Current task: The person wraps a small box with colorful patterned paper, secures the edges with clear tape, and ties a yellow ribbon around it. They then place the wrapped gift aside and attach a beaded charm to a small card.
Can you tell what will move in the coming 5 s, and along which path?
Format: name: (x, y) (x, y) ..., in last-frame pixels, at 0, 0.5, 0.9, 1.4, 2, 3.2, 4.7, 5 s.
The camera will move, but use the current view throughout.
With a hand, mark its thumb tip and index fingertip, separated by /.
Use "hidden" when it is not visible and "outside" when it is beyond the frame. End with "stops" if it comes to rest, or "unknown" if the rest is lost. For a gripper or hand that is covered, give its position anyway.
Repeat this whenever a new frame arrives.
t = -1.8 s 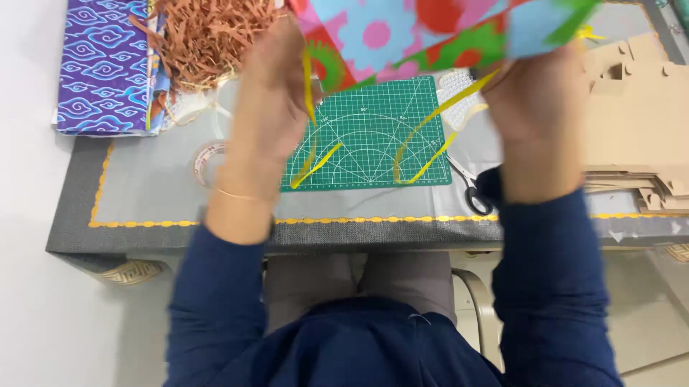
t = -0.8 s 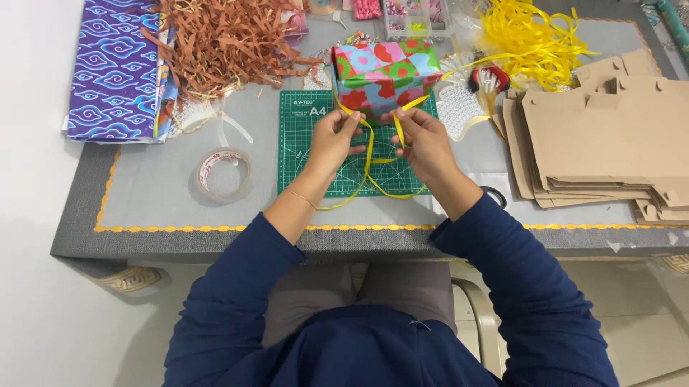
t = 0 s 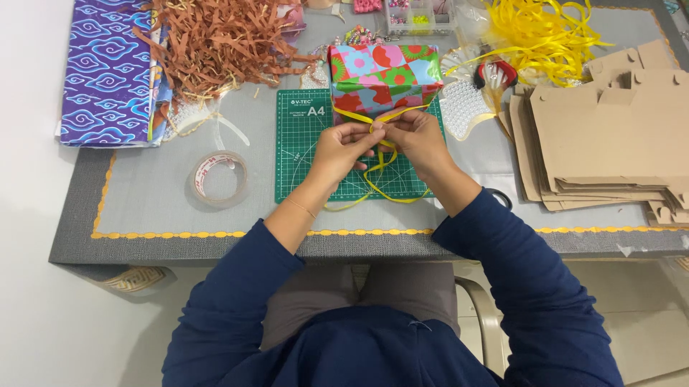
box wrapped in colorful floral paper: (384, 78) (384, 78) (372, 86) (382, 62) (362, 138) (372, 142) stops
yellow ribbon strand: (376, 124) (378, 127) (368, 129) (335, 119) (356, 131) (372, 128) (372, 124) (373, 121)
left hand: (381, 129)/(375, 129) (369, 132)/(367, 128) (368, 133)/(367, 135) (340, 110)/(340, 111) (292, 105)/(292, 123) (374, 119)/(378, 121) (371, 111)/(380, 111) (371, 112)/(381, 111)
right hand: (375, 126)/(377, 120) (396, 130)/(404, 125) (380, 107)/(389, 62) (393, 94)/(391, 24) (394, 156)/(385, 141) (364, 84)/(347, 91) (394, 124)/(378, 112) (390, 125)/(373, 100)

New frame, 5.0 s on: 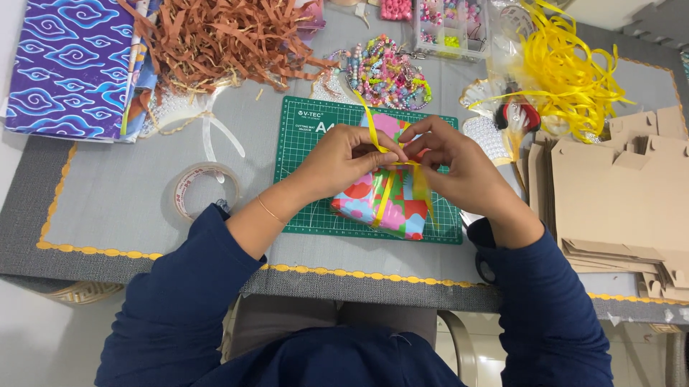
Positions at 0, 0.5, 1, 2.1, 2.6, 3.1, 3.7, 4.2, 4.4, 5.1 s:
yellow ribbon strand: (396, 166) (396, 163) (396, 162) (388, 175) (387, 177) (391, 174) (388, 175) (390, 175) stops
left hand: (397, 157)/(408, 156) (395, 153)/(406, 154) (398, 159)/(409, 158) (380, 191)/(377, 197) (370, 189)/(385, 197) (374, 187)/(382, 192) (373, 195)/(370, 175) (367, 194)/(361, 192) (373, 193)/(369, 194) (400, 185)/(392, 184)
right hand: (415, 172)/(400, 141) (411, 168)/(402, 157) (402, 174)/(391, 159) (419, 121)/(413, 111) (418, 165)/(407, 161) (398, 158)/(405, 163) (402, 163)/(410, 161) (401, 156)/(407, 157) (401, 151)/(406, 152) (394, 151)/(404, 149)

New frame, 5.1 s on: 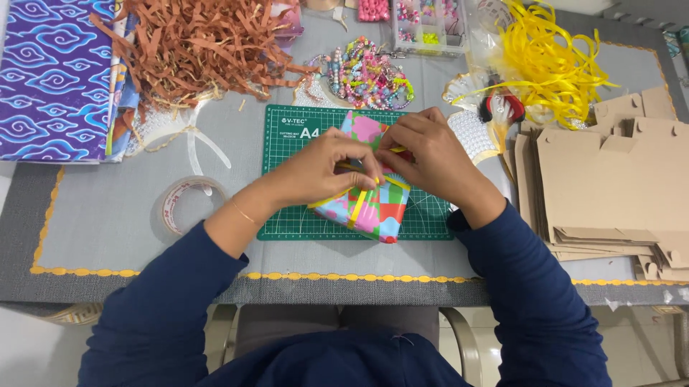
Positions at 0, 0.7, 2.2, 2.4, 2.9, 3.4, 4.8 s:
yellow ribbon strand: (377, 177) (379, 171) (372, 162) stops
left hand: (382, 187)/(374, 185) (379, 173)/(383, 167) (375, 174)/(386, 146) (377, 175)/(386, 128) (377, 176)/(378, 157) (369, 160)/(368, 158) (372, 163)/(370, 161)
right hand: (377, 152)/(386, 149) (404, 168)/(406, 172) (377, 170)/(383, 151) (378, 172)/(385, 139) (377, 167)/(381, 163) (378, 169)/(377, 171) (377, 170)/(379, 168)

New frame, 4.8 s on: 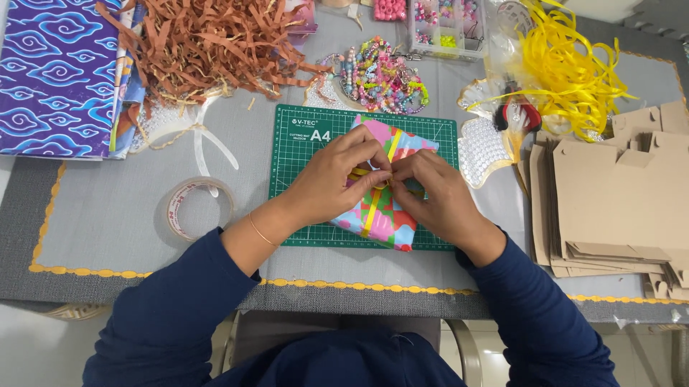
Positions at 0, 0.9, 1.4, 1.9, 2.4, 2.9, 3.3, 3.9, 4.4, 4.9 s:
box wrapped in colorful floral paper: (385, 184) (385, 184) (385, 184) (385, 184) (385, 184) (385, 184) (385, 184) (371, 162) (363, 156) (365, 159)
yellow ribbon strand: (386, 177) (388, 178) (387, 177) (385, 181) (390, 183) (385, 179) (384, 179) (369, 155) stops
left hand: (388, 174)/(386, 172) (381, 188)/(376, 187) (379, 188)/(369, 192) (379, 195)/(361, 195) (381, 205)/(368, 205) (375, 206)/(361, 211) (374, 215)/(362, 219) (300, 154)/(305, 111) (361, 229)/(367, 159) (349, 225)/(316, 141)
right hand: (392, 180)/(395, 179) (401, 174)/(404, 169) (400, 171)/(395, 166) (407, 162)/(403, 157) (410, 161)/(405, 155) (405, 160)/(402, 154) (406, 160)/(400, 153) (460, 119)/(438, 131) (379, 184)/(371, 156) (414, 146)/(410, 164)

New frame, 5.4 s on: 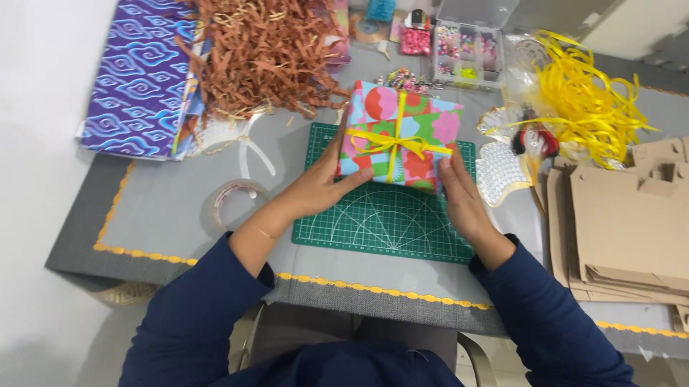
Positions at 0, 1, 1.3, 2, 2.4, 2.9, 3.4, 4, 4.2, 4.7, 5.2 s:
box wrapped in colorful floral paper: (399, 138) (401, 131) (395, 129) (391, 132) (411, 163) (412, 184) (410, 179) (411, 179) (413, 180) (424, 170) outside
yellow ribbon strand: (396, 142) (395, 136) (388, 132) (386, 127) (411, 159) (413, 171) (409, 172) (411, 170) (413, 171) (422, 161) outside
left hand: (382, 171)/(351, 107) (379, 157)/(343, 102) (370, 157)/(339, 111) (358, 149)/(340, 125) (391, 198)/(358, 132) (390, 206)/(368, 149) (387, 216)/(370, 147) (388, 218)/(372, 147) (390, 212)/(375, 146) (393, 205)/(377, 139) (381, 198)/(381, 150)
right hand: (442, 151)/(449, 132) (437, 161)/(459, 124) (423, 168)/(449, 125) (418, 171)/(446, 129) (437, 212)/(474, 162) (432, 224)/(462, 189) (428, 235)/(452, 195) (418, 229)/(450, 193) (436, 217)/(452, 191) (440, 222)/(460, 192) outside

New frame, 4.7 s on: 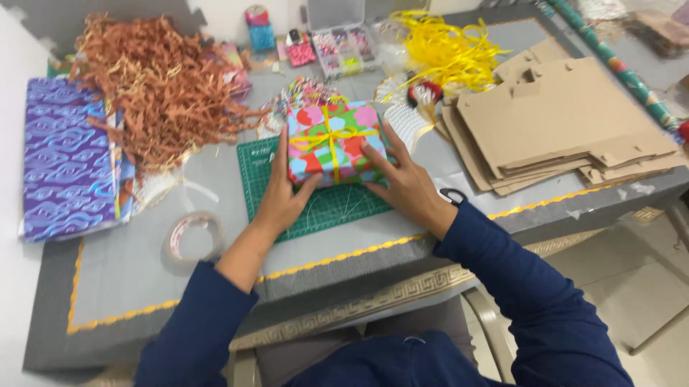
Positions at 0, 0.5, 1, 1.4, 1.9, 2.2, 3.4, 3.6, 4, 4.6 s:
box wrapped in colorful floral paper: (335, 142) outside outside outside (495, 7) (499, 8) (486, 15) stops
yellow ribbon strand: (331, 135) outside outside outside (503, 2) (509, 4) outside stops
left hand: (321, 178)/(283, 129) (309, 175)/(292, 138) (293, 183)/(265, 151) (294, 197)/(265, 161) (297, 189)/(271, 156) (299, 190)/(272, 156) (331, 183)/(339, 173) (442, 222)/(438, 207) (483, 248)/(477, 251) (410, 191)/(421, 187)
right hand: (368, 179)/(365, 144) (527, 41)/(541, 4) (539, 34)/(553, 0) (515, 35)/(526, 1) (529, 14)/(534, 9) (532, 20)/(539, 17) (467, 60)/(468, 48) (395, 53)/(400, 49) (453, 48)/(450, 53) (454, 4)/(452, 9)

